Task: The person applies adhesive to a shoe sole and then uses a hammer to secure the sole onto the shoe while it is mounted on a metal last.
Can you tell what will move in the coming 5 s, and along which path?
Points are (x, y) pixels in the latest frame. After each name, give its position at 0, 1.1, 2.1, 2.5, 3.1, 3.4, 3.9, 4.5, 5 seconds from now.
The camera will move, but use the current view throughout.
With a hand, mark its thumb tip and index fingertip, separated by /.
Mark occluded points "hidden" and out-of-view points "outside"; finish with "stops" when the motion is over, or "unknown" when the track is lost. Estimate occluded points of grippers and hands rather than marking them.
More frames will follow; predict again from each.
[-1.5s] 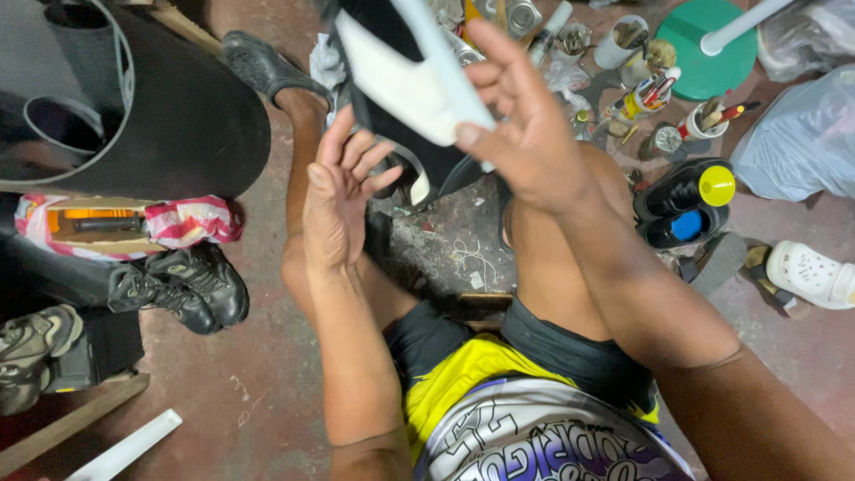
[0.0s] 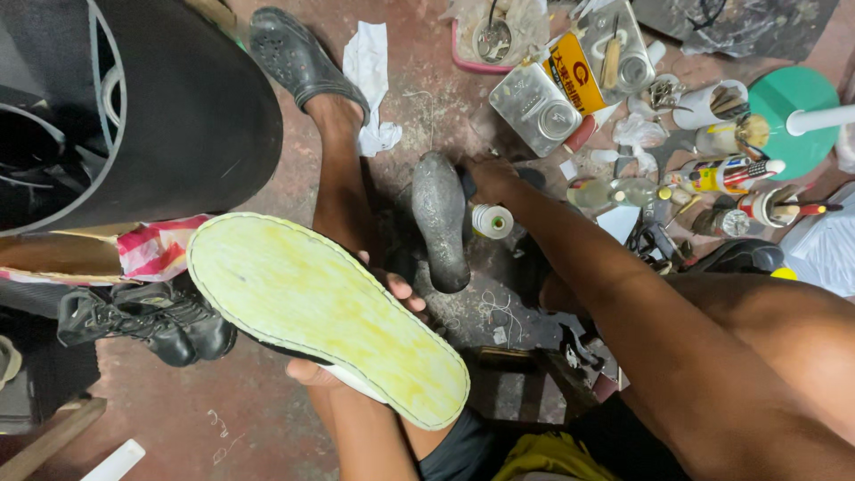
black and white sneaker with yellowish underside: (327, 318) (318, 335) (473, 285) (501, 331) (461, 169) (430, 109) (418, 166) (423, 207) (433, 206)
dark textured rubber sole: (524, 179) (506, 90) (548, 134) (548, 134) (548, 134) (548, 134) (548, 134) (548, 134) (525, 95)
left hand: (283, 378)/(364, 257) (273, 367)/(347, 268) (370, 361)/(407, 295) (527, 447)/(486, 454) (381, 221)/(365, 222) (388, 156)/(381, 151) (400, 205)/(402, 195) (436, 271)/(417, 246) (404, 257)/(379, 235)
right hand: (472, 207)/(463, 161) (528, 124)/(520, 90) (549, 303)/(492, 294) (567, 289)/(509, 285) (518, 172)/(489, 162) (456, 165)/(487, 89) (427, 224)/(462, 144) (449, 304)/(468, 223) (542, 127)/(547, 93)

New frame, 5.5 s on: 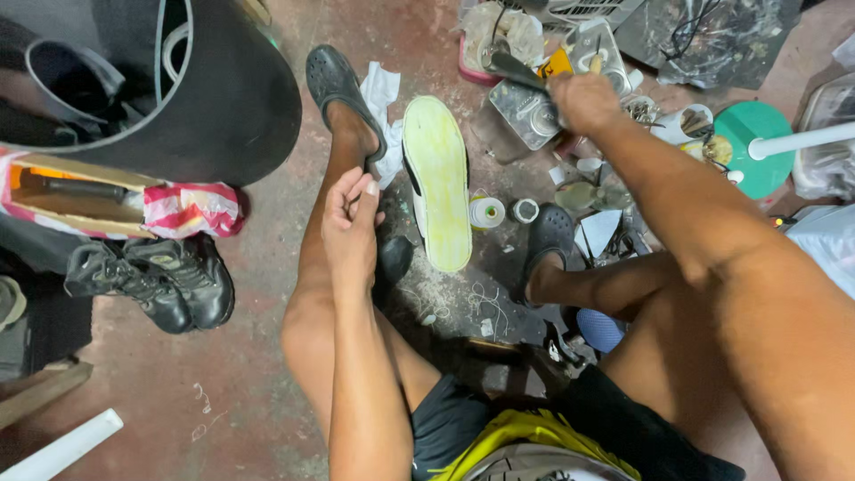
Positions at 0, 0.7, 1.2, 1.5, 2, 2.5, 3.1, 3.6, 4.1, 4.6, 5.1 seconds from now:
black and white sneaker with yellowish underside: (437, 182) (437, 182) (437, 182) (437, 182) (437, 182) (437, 182) (437, 182) (437, 182) (420, 173) (440, 198) (456, 138)
dark textured rubber sole: (524, 73) (657, 46) (628, 85) (625, 84) (617, 81) stops
dark textured rubber sole: (393, 262) (393, 262) (393, 262) hidden hidden hidden (541, 341) (602, 275) (582, 260) (534, 295) (449, 290)
left hand: (371, 185)/(361, 169) (377, 177)/(374, 165) (366, 166)/(360, 160) (366, 172)/(367, 173) (436, 236)/(429, 239) (418, 283)/(411, 276) (516, 356)/(512, 340) (361, 202)/(371, 190) (384, 178)/(415, 170) (395, 195)/(428, 181) (332, 142)/(358, 151)
right hand: (575, 98)/(565, 88) (649, 63)/(665, 35) (620, 73)/(645, 44) unknown

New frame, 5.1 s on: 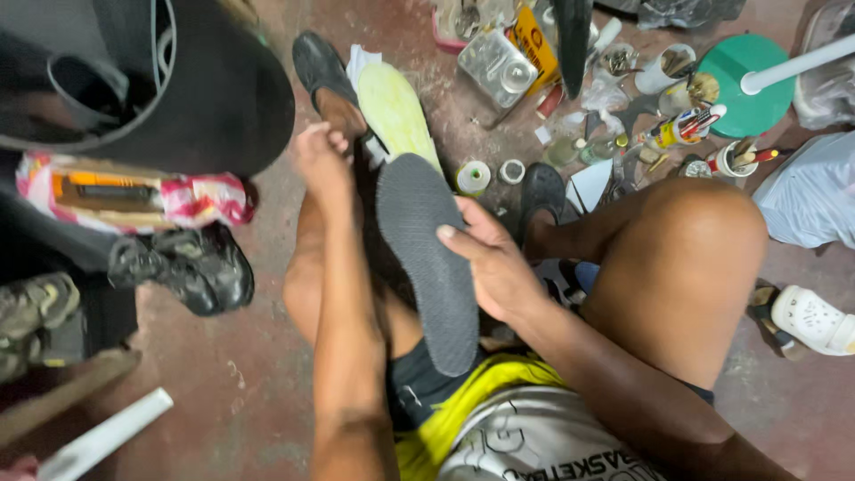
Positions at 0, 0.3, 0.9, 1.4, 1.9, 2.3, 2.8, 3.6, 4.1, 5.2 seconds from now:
black and white sneaker with yellowish underside: (398, 120) (398, 120) (398, 120) (398, 120) (398, 120) (398, 120) (401, 157) (403, 193) (390, 161) (457, 227)
dark textured rubber sole: (430, 261) (394, 218) (406, 175) (403, 171) (406, 177) (407, 178) (410, 179) (464, 100) (565, 58) (501, 312)
left hand: (313, 133)/(340, 138) (367, 144)/(365, 128) (368, 88)/(366, 83) (360, 84)/(364, 82) (363, 87)/(365, 86) (363, 87)/(366, 89) (367, 87)/(371, 89) (351, 148)/(374, 150) (421, 186)/(417, 170) (376, 233)/(391, 238)
right hand: (444, 235)/(433, 207) (410, 206)/(399, 179) (427, 195)/(421, 167) (423, 185)/(434, 128) (428, 185)/(438, 133) (432, 184)/(441, 133) (432, 188)/(445, 136) (492, 152)/(505, 103) (584, 72)/(596, 28) (527, 323)/(518, 299)

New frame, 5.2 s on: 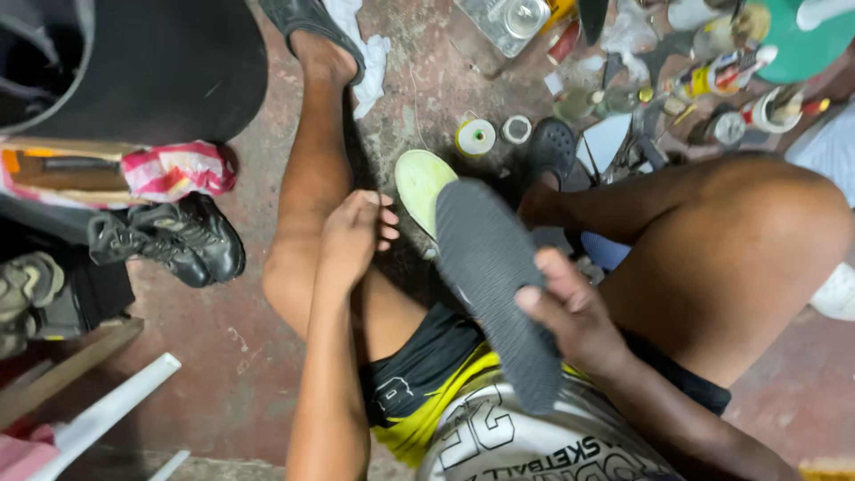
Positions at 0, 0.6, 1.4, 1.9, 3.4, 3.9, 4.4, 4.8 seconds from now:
dark textured rubber sole: (497, 287) (457, 241) (457, 228) (460, 224) (459, 224) (460, 229) (462, 241) (458, 238)
left hand: (366, 193)/(382, 198) (412, 176)/(409, 154) (414, 154)/(413, 148) (415, 152)/(414, 148) (412, 148)/(413, 154) (421, 145)/(423, 121) (457, 181)/(463, 167) (456, 178)/(460, 164)
right hand: (525, 298)/(517, 271) (471, 246)/(476, 186) (470, 239)/(477, 185) (474, 233)/(479, 180) (472, 231)/(477, 184) (471, 241)/(474, 193) stops

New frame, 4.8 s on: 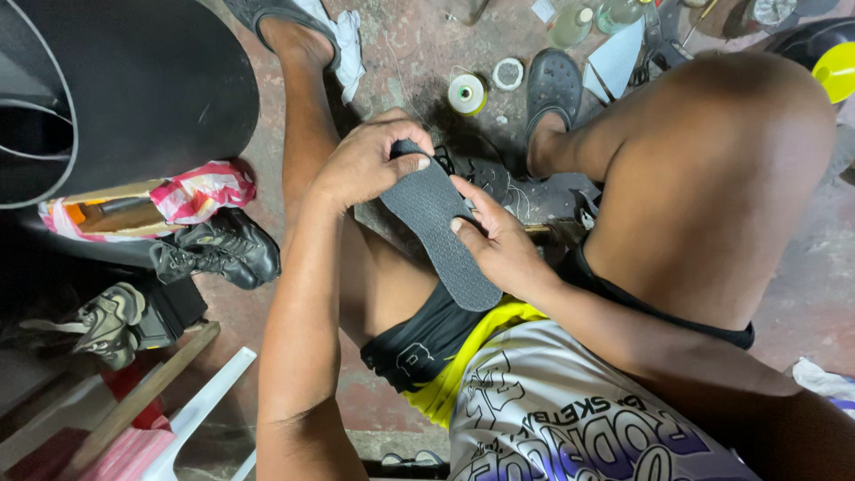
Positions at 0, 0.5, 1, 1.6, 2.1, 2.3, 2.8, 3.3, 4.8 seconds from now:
dark textured rubber sole: (440, 224) (420, 214) (417, 214) (416, 209) (414, 206) (415, 204) (414, 205) (415, 205) (417, 198)
left hand: (424, 164)/(426, 150) (371, 221)/(366, 219) (430, 263)/(438, 274) (437, 274)/(451, 281) (445, 272)/(453, 279) (446, 271)/(453, 278) (450, 272)/(456, 272) (451, 271)/(460, 272) (459, 270)/(463, 290)
right hand: (453, 227)/(448, 179) (475, 265)/(467, 260) (477, 278)/(469, 280) (474, 281)/(476, 289) (471, 277)/(475, 287) (474, 272)/(472, 284) (474, 271)/(470, 280) (477, 268)/(471, 277) (487, 255)/(477, 263)

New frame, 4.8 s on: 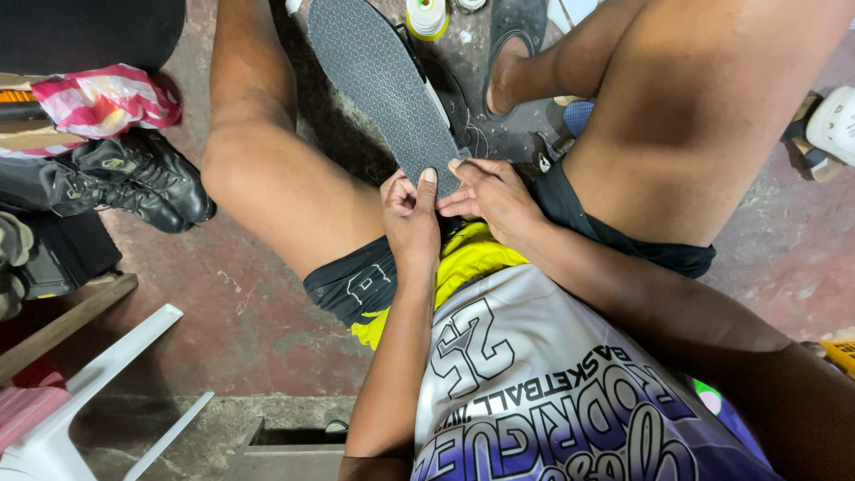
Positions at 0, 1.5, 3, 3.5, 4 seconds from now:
right hand: (458, 163)/(447, 175) (448, 167)/(457, 184) (454, 153)/(454, 135) (462, 164)/(456, 144) (453, 172)/(459, 186)

